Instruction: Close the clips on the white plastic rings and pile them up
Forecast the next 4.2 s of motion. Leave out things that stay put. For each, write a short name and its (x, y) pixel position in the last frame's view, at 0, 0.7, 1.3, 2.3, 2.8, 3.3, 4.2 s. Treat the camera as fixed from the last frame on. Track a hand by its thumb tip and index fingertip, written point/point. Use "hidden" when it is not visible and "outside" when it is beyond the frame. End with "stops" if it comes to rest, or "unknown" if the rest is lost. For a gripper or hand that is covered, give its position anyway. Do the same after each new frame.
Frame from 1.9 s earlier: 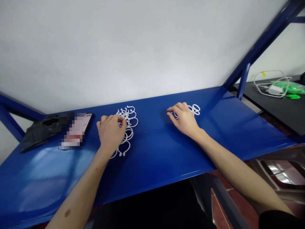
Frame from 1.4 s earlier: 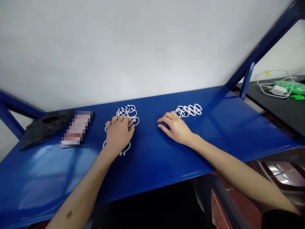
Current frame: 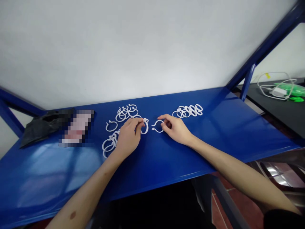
white plastic clip ring: (159, 126) (159, 130) (155, 127) (170, 114) (177, 112) (175, 112) (175, 112)
white plastic clip ring: (143, 127) hidden hidden (142, 125) (143, 127) (153, 129) (154, 131)
left hand: (142, 123)/(144, 122) (155, 135)/(155, 129) (150, 126)/(150, 120) (146, 125)/(145, 120) (145, 129)/(144, 130) (157, 134)/(156, 136) (150, 127)/(152, 128)
right hand: (162, 124)/(158, 120) (160, 125)/(156, 125) (160, 128)/(154, 123) (172, 110)/(169, 110) (181, 104)/(180, 102) (156, 129)/(155, 125) (157, 129)/(157, 131)

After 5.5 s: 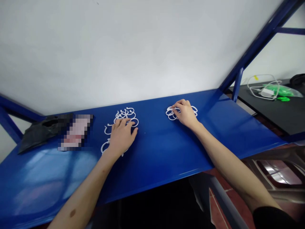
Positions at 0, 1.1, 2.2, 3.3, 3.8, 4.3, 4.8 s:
white plastic clip ring: (133, 122) (152, 128) (152, 126) (175, 108) stops
white plastic clip ring: hidden hidden hidden (126, 118) (148, 127) (151, 130) (151, 135)
left hand: (137, 128)/(136, 124) (145, 131)/(150, 133) (146, 128)/(147, 127) (129, 120)/(129, 115) (151, 132)/(150, 131) (147, 129)/(148, 130) (148, 133)/(149, 135)
right hand: (174, 109)/(171, 108) (154, 127)/(152, 124) (155, 127)/(151, 127) (165, 117)/(162, 115) (152, 129)/(153, 130) (154, 129)/(153, 126) (155, 133)/(151, 136)

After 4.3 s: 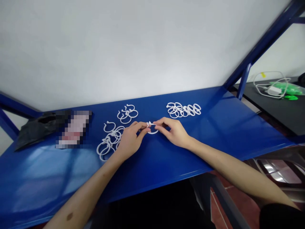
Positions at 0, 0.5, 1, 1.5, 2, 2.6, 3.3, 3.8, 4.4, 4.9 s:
white plastic clip ring: (152, 128) (153, 134) (174, 113) (174, 113) hidden hidden hidden hidden hidden hidden
white plastic clip ring: hidden hidden hidden (140, 119) (154, 124) (153, 133) (165, 114) (172, 108) hidden hidden
white plastic clip ring: hidden hidden hidden hidden (121, 121) (121, 121) (121, 121) (121, 121) (152, 128) (152, 129)
left hand: (149, 128)/(149, 128) (150, 132)/(150, 134) (137, 126)/(135, 117) (141, 125)/(143, 124) (148, 128)/(149, 125) (147, 130)/(149, 134) (136, 121)/(134, 118) (127, 121)/(125, 124) (155, 136)/(154, 136) (148, 128)/(149, 128)
right hand: (156, 127)/(154, 125) (157, 132)/(152, 135) (175, 108)/(174, 108) (171, 110)/(171, 110) (158, 124)/(157, 119) (156, 134)/(150, 135) (165, 114)/(163, 115) (176, 106)/(176, 107) (153, 129)/(153, 126) (155, 129)/(154, 126)

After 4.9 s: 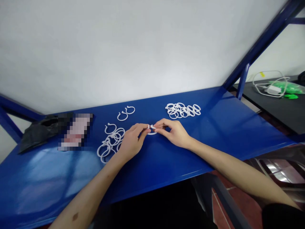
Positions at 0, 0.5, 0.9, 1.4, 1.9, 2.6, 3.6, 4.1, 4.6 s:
white plastic clip ring: (152, 130) (154, 135) (153, 133) (173, 111) (174, 112) hidden hidden hidden hidden
white plastic clip ring: (122, 116) (122, 116) (122, 116) (122, 116) (130, 117) (153, 126) (154, 134) (184, 107) (184, 108)
white plastic clip ring: (130, 110) (130, 110) (130, 110) (130, 110) (130, 110) (130, 110) (130, 110) (130, 110) (136, 116)
left hand: (148, 129)/(149, 129) (148, 133)/(152, 137) (152, 133)/(150, 134) (124, 122)/(122, 121) (131, 122)/(130, 123) (148, 128)/(145, 121) (152, 132)/(154, 135) (135, 114)/(133, 108) (138, 120)/(136, 120)
right hand: (155, 130)/(154, 127) (158, 133)/(154, 135) (155, 131)/(153, 132) (177, 113)/(175, 114) (176, 111)/(173, 111) (158, 126)/(156, 123) (156, 135)/(154, 135) (183, 109)/(180, 109) (184, 110)/(181, 109)

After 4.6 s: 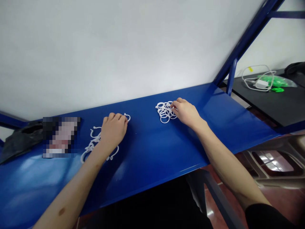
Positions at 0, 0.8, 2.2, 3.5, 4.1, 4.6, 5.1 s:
white plastic clip ring: (126, 118) (144, 124) (145, 133) (181, 101) (174, 104) hidden hidden
white plastic clip ring: (96, 132) (96, 132) (96, 132) hidden (106, 127) (108, 125) (136, 127)
left hand: (127, 121)/(126, 122) (144, 134)/(147, 133) (141, 131)/(146, 133) (116, 126)/(118, 124) (109, 131)/(108, 130) (105, 123)/(103, 126) (135, 125)/(134, 127)
right hand: (174, 108)/(172, 108) (146, 128)/(146, 123) (149, 133)/(145, 135) (180, 99)/(179, 101) (168, 103)/(167, 100) (152, 119)/(151, 115) (144, 130)/(142, 126)

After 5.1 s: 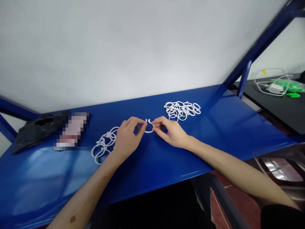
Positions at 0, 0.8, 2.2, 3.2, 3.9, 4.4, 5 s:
white plastic clip ring: (148, 126) (151, 129) (175, 116) hidden hidden hidden hidden
white plastic clip ring: hidden hidden (119, 122) (154, 127) (153, 135) (189, 114) (191, 115)
left hand: (145, 124)/(143, 126) (150, 129)/(151, 130) (119, 119)/(117, 120) (148, 126)/(149, 130) (148, 133)/(149, 138) (117, 125)/(118, 118) (118, 122)/(116, 122)
right hand: (154, 129)/(152, 125) (155, 130)/(151, 131) (172, 115)/(169, 115) (155, 127)/(151, 120) (159, 135)/(149, 131) (187, 112)/(186, 113) (190, 112)/(188, 112)

